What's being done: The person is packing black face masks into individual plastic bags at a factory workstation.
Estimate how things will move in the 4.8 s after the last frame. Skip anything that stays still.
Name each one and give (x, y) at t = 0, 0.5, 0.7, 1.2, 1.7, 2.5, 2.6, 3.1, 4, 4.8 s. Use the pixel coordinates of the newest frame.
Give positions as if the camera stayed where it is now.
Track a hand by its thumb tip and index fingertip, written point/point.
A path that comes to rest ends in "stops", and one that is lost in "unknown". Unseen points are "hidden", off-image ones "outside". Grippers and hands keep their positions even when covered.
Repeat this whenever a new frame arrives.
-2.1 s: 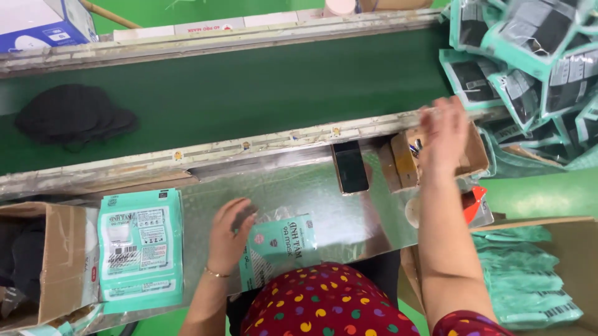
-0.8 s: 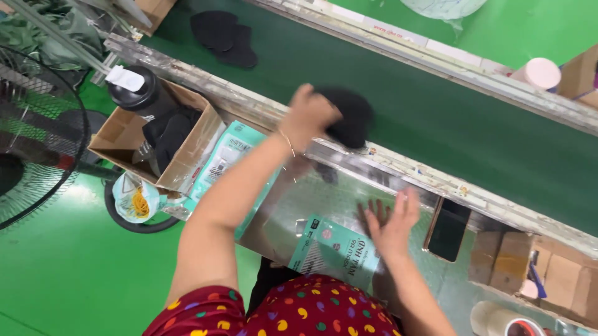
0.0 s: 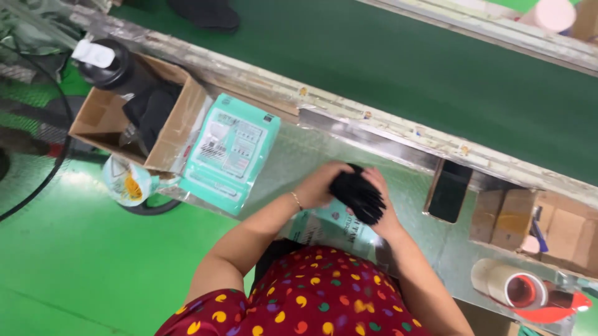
stack of black face masks: (358, 194) (376, 191) (366, 194) (383, 186) (356, 178) (341, 214) (339, 210) (342, 216) (355, 208) hidden
teal plastic mask bag: (231, 147) (236, 152) (239, 148) (310, 161) (320, 189) (337, 211) (336, 209) (340, 212) (354, 208) hidden
left hand: (335, 197)/(351, 171) (254, 122)/(250, 114) (265, 129)/(259, 122) (335, 200)/(347, 196) (340, 162)/(338, 162) (354, 194)/(351, 188) (354, 189)/(351, 183) (355, 197)/(353, 191) (350, 184)/(347, 178) (344, 166)/(345, 155)
right hand: (349, 205)/(362, 174) (368, 204)/(364, 187) (364, 204)/(368, 187) (356, 194)/(359, 171) (359, 200)/(363, 199) (358, 197)/(359, 193) (359, 199)/(359, 187) (359, 202)/(359, 187) (380, 201)/(389, 201) (366, 186)/(365, 181)

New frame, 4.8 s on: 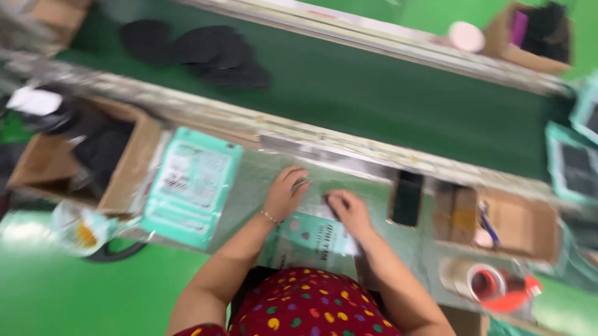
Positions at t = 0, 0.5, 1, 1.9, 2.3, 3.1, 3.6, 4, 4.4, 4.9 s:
stack of black face masks: (222, 58) (216, 53) (333, 198) (321, 225) (336, 196) (335, 195) (310, 203) (291, 221) (299, 233) (305, 223)
teal plastic mask bag: (192, 184) (192, 184) (192, 184) (192, 184) (192, 185) (264, 194) (274, 220) (286, 221) (293, 231) (297, 222)
left hand: (307, 185)/(306, 174) (247, 88)/(222, 51) (313, 207)/(327, 198) (300, 213)/(312, 197) (209, 147)/(207, 139) (298, 216)/(306, 213) (294, 189)/(293, 187) (299, 189)/(296, 188) (316, 214)/(313, 210) (312, 210)/(312, 203)
right hand: (331, 200)/(330, 196) (315, 213)/(315, 208) (347, 197)/(341, 181) (319, 222)/(321, 204) (328, 214)/(329, 206) (323, 207)/(328, 192) (317, 228)/(315, 221) (317, 229)/(313, 223) (323, 213)/(321, 207) (324, 216)/(321, 207)

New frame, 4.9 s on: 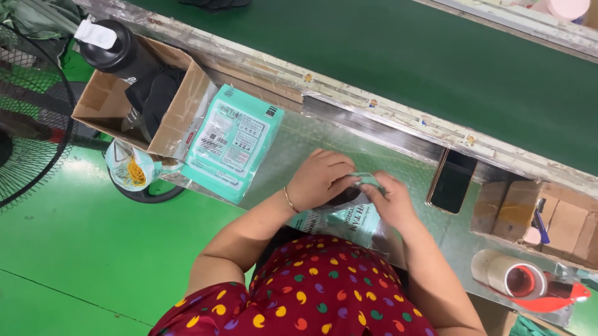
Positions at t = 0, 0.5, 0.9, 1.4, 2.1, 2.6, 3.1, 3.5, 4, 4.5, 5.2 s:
stack of black face masks: (342, 195) (345, 197) (448, 158) hidden hidden hidden hidden hidden hidden hidden hidden
teal plastic mask bag: (344, 192) (354, 196) (463, 157) hidden hidden hidden hidden hidden hidden hidden hidden
stack of black face masks: (215, 5) (215, 5) (215, 5) (215, 5) outside (385, 179) (361, 181) (351, 191) (368, 181) (360, 189) (383, 174)
teal plastic mask bag: (234, 140) (234, 140) (234, 140) (234, 140) (234, 140) (234, 140) (234, 140) (234, 140) (234, 146) (239, 144) (323, 158)
left hand: (352, 183)/(353, 175) (349, 177)/(346, 169) (351, 162)/(352, 148) (349, 165)/(349, 155) (282, 26)/(284, 6) (348, 185)/(372, 172) (345, 195)/(343, 139) (333, 192)/(346, 162) (253, 122)/(251, 113) (268, 129)/(264, 124) (343, 187)/(348, 174)
right hand: (361, 191)/(359, 181) (373, 193)/(380, 191) (503, 195)/(506, 192) (397, 169)/(398, 162) (366, 177)/(367, 173) (376, 176)/(376, 159) (357, 192)/(367, 174) (346, 202)/(362, 164) (363, 190)/(362, 176) (366, 194)/(368, 180) (355, 185)/(357, 172)

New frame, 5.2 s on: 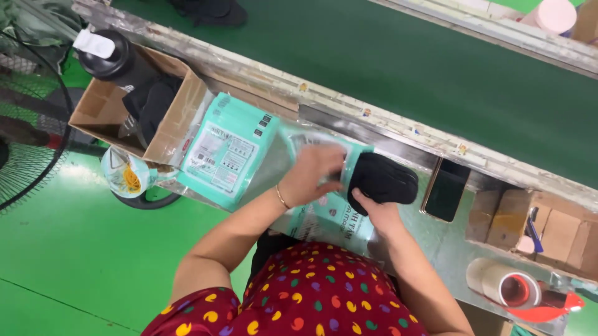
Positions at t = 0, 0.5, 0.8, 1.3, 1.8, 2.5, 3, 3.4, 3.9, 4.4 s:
stack of black face masks: (381, 180) (362, 188) (344, 187) (324, 192) (326, 209) hidden hidden hidden hidden hidden
teal plastic mask bag: (322, 163) (311, 181) (309, 192) (324, 192) (327, 207) hidden hidden hidden hidden hidden
stack of black face masks: (209, 11) (209, 11) (209, 11) (209, 11) (209, 11) (209, 11) (278, 4) (392, 128) (374, 182) (350, 201)
left hand: (342, 192)/(347, 180) (340, 171)/(338, 169) (338, 170)/(334, 169) (333, 153)/(329, 153) (346, 193)/(342, 186) (292, 109)/(285, 88) (291, 38)/(283, 15) (359, 160)/(370, 159) (351, 218)/(363, 166) (340, 224)/(350, 166)
right hand: (354, 191)/(356, 178) (345, 205)/(345, 190) (348, 212)/(349, 206) (346, 214)/(347, 200) (355, 196)/(354, 191) outside (367, 201)/(371, 190) (383, 183)/(406, 158) (358, 206)/(371, 182) (342, 222)/(351, 188)

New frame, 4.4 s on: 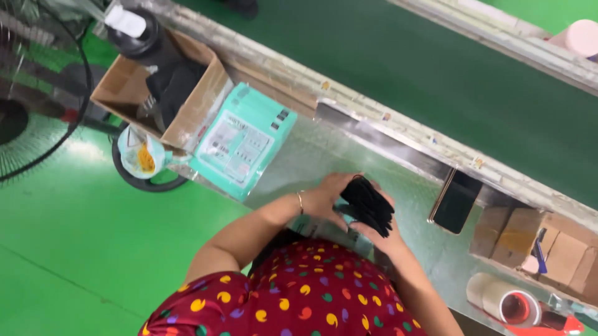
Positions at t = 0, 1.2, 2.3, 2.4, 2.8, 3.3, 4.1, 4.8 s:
stack of black face masks: (367, 204) (373, 209) (384, 198) (375, 204) (407, 217) (440, 260) outside hidden
teal plastic mask bag: (243, 140) (242, 147) (320, 182) (331, 195) (375, 204) (423, 250) outside hidden
left hand: (346, 230)/(360, 173) (270, 134)/(263, 118) (353, 211)/(362, 197) (347, 185)/(349, 175) (363, 181)/(360, 181) (366, 200)/(362, 192) (366, 180)/(370, 165) (324, 94)/(314, 58)
right hand: (347, 228)/(359, 195) (370, 211)/(371, 199) (362, 213)/(365, 199) (356, 221)/(359, 208) (348, 223)/(347, 214) (368, 214)/(376, 203) (563, 261)/(556, 256) (357, 215)/(359, 205)

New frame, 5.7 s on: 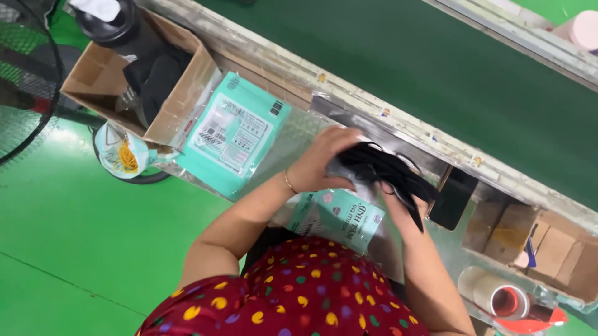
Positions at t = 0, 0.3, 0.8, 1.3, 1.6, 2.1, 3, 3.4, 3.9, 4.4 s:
stack of black face masks: (388, 175) (376, 178) (385, 190) (375, 199) (377, 193) (391, 191) (344, 210) (348, 202) outside hidden
teal plastic mask bag: (234, 133) (234, 133) (234, 133) (234, 136) (316, 151) (350, 173) (359, 210) (368, 203) outside hidden
left hand: (352, 190)/(363, 151) (351, 212)/(362, 150) (282, 122)/(284, 116) (259, 121)/(249, 113) (326, 175)/(334, 170) (362, 181)/(367, 153) (375, 200)/(372, 193) (371, 192)/(367, 185) (362, 183)/(366, 174) (358, 188)/(361, 184)
right hand: (378, 183)/(388, 167) (364, 191)/(370, 178) (377, 202)/(374, 188) (367, 200)/(372, 185) (368, 208)/(372, 192) (374, 201)/(381, 181) (371, 203)/(372, 196) (374, 206)/(381, 203) outside (361, 190)/(364, 183)

